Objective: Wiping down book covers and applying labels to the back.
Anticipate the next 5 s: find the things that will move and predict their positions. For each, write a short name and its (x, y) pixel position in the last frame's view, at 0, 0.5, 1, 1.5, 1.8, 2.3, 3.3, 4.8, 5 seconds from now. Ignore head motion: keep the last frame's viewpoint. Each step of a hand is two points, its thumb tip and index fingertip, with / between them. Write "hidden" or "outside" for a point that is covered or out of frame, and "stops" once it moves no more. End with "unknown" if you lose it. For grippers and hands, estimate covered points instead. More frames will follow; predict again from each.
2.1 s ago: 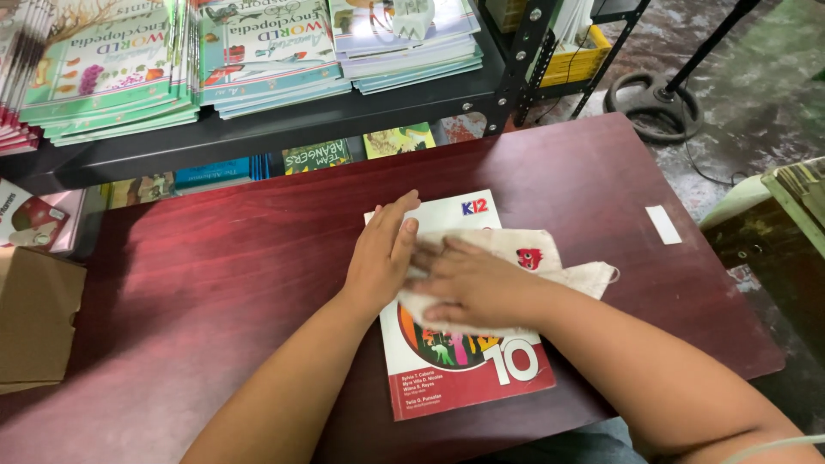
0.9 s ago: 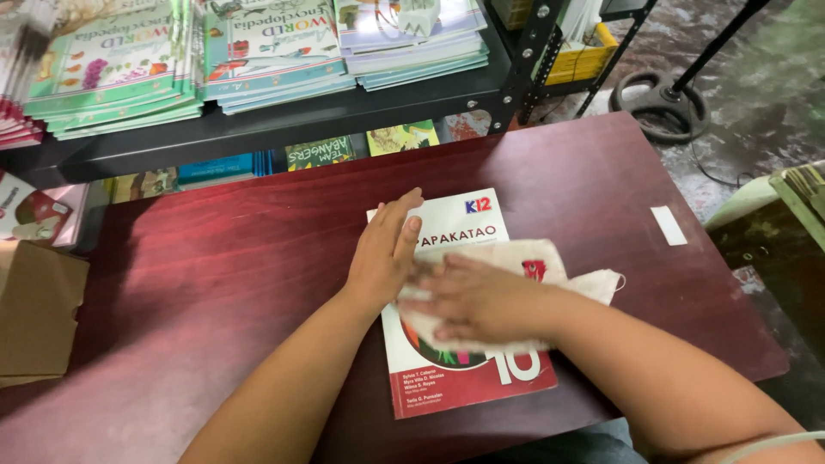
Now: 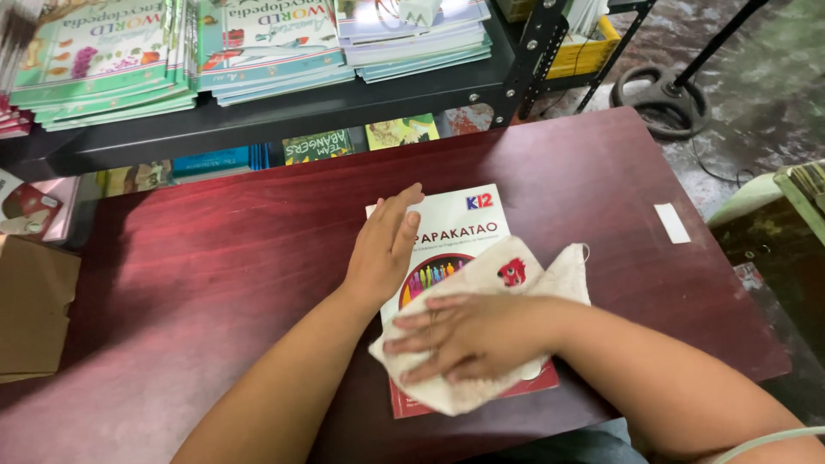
white cloth with red emblem: (485, 316) (478, 315) (501, 304) (511, 252) (509, 262) (513, 257) (520, 258) (511, 266) (520, 247)
right hand: (458, 384)/(410, 381) (465, 403)/(422, 405) (477, 365)/(455, 375) (425, 304)/(415, 269) (416, 307)/(405, 272) (416, 300)/(419, 269) (421, 298)/(413, 251) (415, 308)/(412, 264) (419, 280)/(423, 241)

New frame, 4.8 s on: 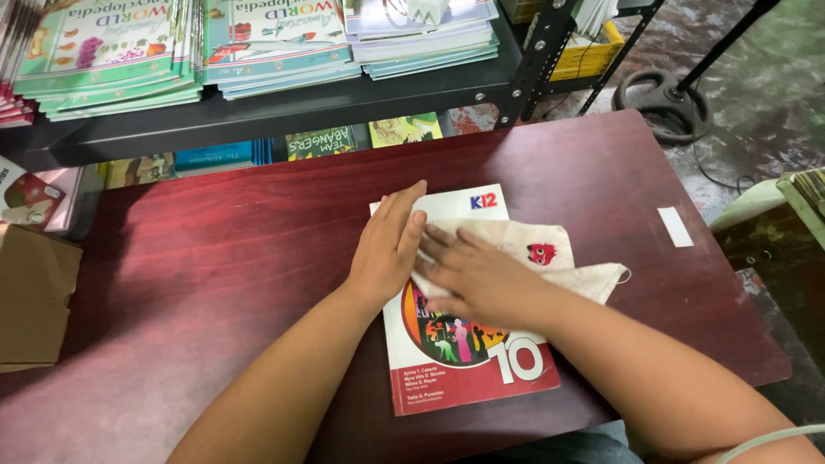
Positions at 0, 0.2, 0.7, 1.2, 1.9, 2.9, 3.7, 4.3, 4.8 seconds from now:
white cloth with red emblem: (518, 264) (527, 245) (535, 243) (528, 251) (513, 268) (535, 239) (526, 252) (528, 247) (522, 255)
right hand: (421, 303)/(418, 260) (426, 276)/(430, 237) (439, 269)/(434, 224) (433, 298)/(426, 251) (426, 325)/(401, 280) (433, 257)/(432, 213) (420, 284)/(420, 247) (427, 277)/(422, 229) (419, 288)/(419, 247)

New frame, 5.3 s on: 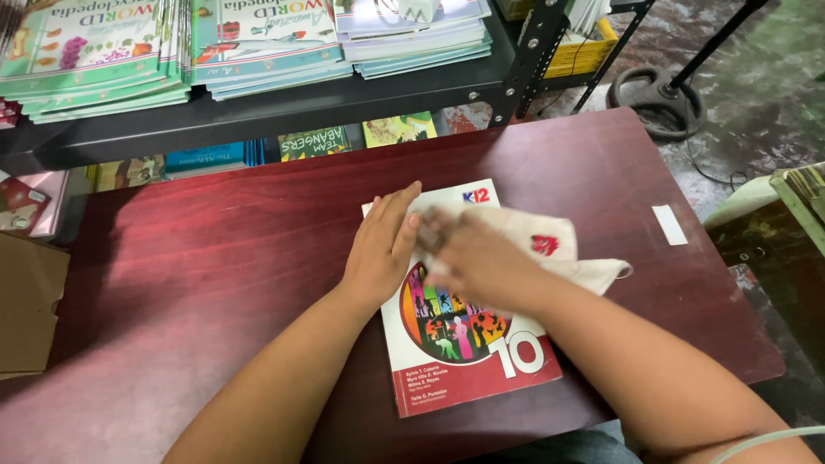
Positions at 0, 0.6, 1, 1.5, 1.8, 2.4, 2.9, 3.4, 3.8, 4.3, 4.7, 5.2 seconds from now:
white cloth with red emblem: (520, 250) (518, 252) (506, 264) (512, 262) (517, 262) (514, 256) (566, 305) (508, 340) (386, 314) (291, 295) (270, 291) (353, 287)
white and red Pagpapakatao 10 textbook: (456, 294) (456, 294) (456, 294) (456, 294) (456, 294) (456, 294) (463, 305) (387, 327) (279, 300) (158, 288) (134, 292) (169, 202)
left hand: (414, 216)/(421, 185) (415, 217)/(419, 185) (418, 216)/(420, 184) (419, 215)/(422, 183) (419, 215)/(421, 184) (417, 218)/(420, 185) (470, 301)/(451, 245) (417, 403)/(400, 333) (299, 304)/(279, 252) (204, 265)/(171, 236) (178, 271)/(144, 243) (232, 290)/(226, 244)
right hand: (425, 283)/(421, 248) (417, 270)/(421, 231) (407, 297)/(409, 252) (409, 294)/(413, 252) (418, 294)/(418, 257) (411, 290)/(424, 263) (470, 324)/(469, 263) (429, 352)/(429, 288) (322, 316)/(314, 261) (220, 323)/(209, 267) (195, 327)/(179, 265) (288, 306)/(249, 281)

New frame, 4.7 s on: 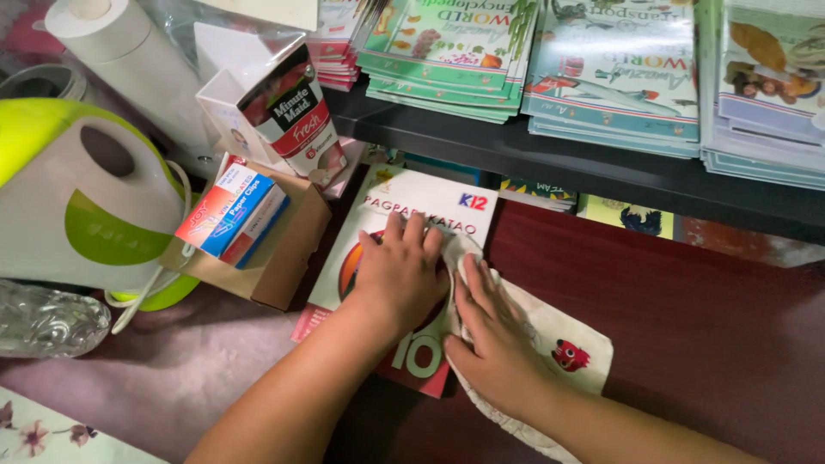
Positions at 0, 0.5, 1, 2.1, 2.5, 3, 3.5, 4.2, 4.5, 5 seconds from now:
white cloth with red emblem: (531, 343) (637, 396) outside outside outside outside outside (810, 437) outside outside
white and red Pagpapakatao 10 textbook: (397, 271) (436, 264) stops
left hand: (442, 273)/(426, 235) (511, 332)/(525, 286) unknown
right hand: (451, 339)/(456, 274) (549, 371)/(524, 328) outside outside outside outside (688, 409)/(683, 350) outside/(662, 394) (727, 389)/(714, 345) (740, 393)/(750, 364)

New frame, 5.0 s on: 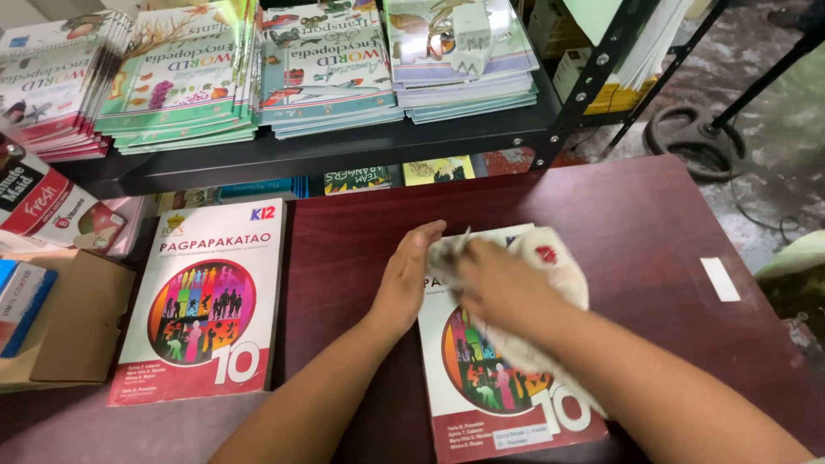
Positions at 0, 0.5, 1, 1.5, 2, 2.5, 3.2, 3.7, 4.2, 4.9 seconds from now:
white cloth with red emblem: (526, 296) (528, 307) (521, 313) (524, 319) (525, 331) (535, 313) (537, 335) (538, 307) (524, 332) (531, 359)
white and red Pagpapakatao 10 textbook with name sticker: (500, 342) (500, 342) (500, 342) (500, 342) (500, 342) (500, 342) (457, 312) (470, 315) (463, 374) (466, 371)
left hand: (418, 235)/(446, 226) (419, 238)/(447, 231) (416, 233)/(443, 230) (419, 241)/(445, 233) (422, 241)/(450, 243) (469, 302)/(472, 279) (428, 270)/(413, 247) (446, 272)/(446, 253) (445, 280)/(444, 283) (446, 284)/(462, 292)
right hand: (466, 301)/(467, 278) (465, 288)/(470, 272) (460, 306)/(461, 288) (462, 309)/(467, 295) (455, 329)/(452, 307) (484, 264)/(476, 239) (458, 315)/(452, 293) (464, 327)/(462, 297) (454, 354)/(424, 327) (436, 384)/(417, 357)

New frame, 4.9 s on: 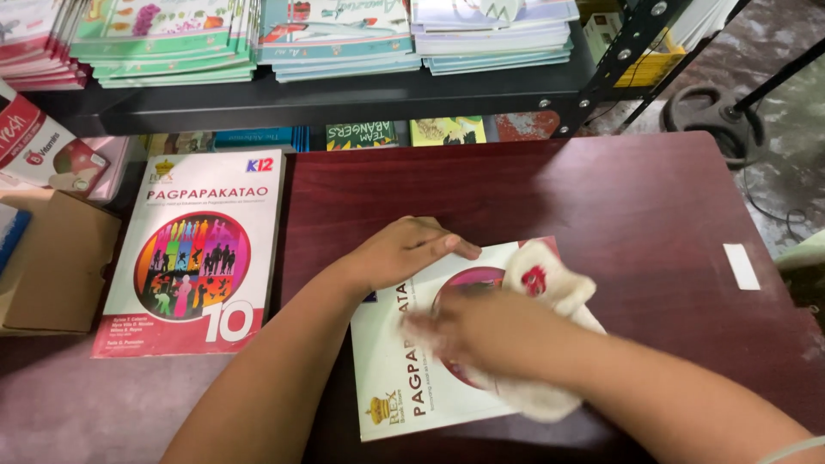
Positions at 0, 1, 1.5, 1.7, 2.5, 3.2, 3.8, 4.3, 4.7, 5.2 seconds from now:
white cloth with red emblem: (539, 327) (541, 295) (540, 301) (532, 339) (549, 320) (570, 283) (497, 296) (533, 309) (551, 314) (531, 326)
white and red Pagpapakatao 10 textbook with name sticker: (469, 335) (469, 335) (469, 335) (469, 335) (469, 335) (481, 332) (471, 363) (451, 360) stops
left hand: (457, 244)/(471, 254) (453, 234)/(471, 244) (451, 231)/(470, 244) (450, 233)/(470, 245) (454, 238)/(468, 245) (458, 240)/(455, 235) (460, 235)/(469, 230) (437, 212)/(434, 238) (434, 228)/(428, 230) (429, 224)/(424, 218)
right hand: (437, 346)/(418, 318) (453, 300)/(446, 292) (455, 300)/(457, 285) (454, 372)/(420, 351) (448, 315)/(439, 309) (491, 277)/(482, 265) (465, 344)/(417, 361) (458, 317)/(439, 301) (469, 305)/(451, 277) (447, 325)/(435, 313)

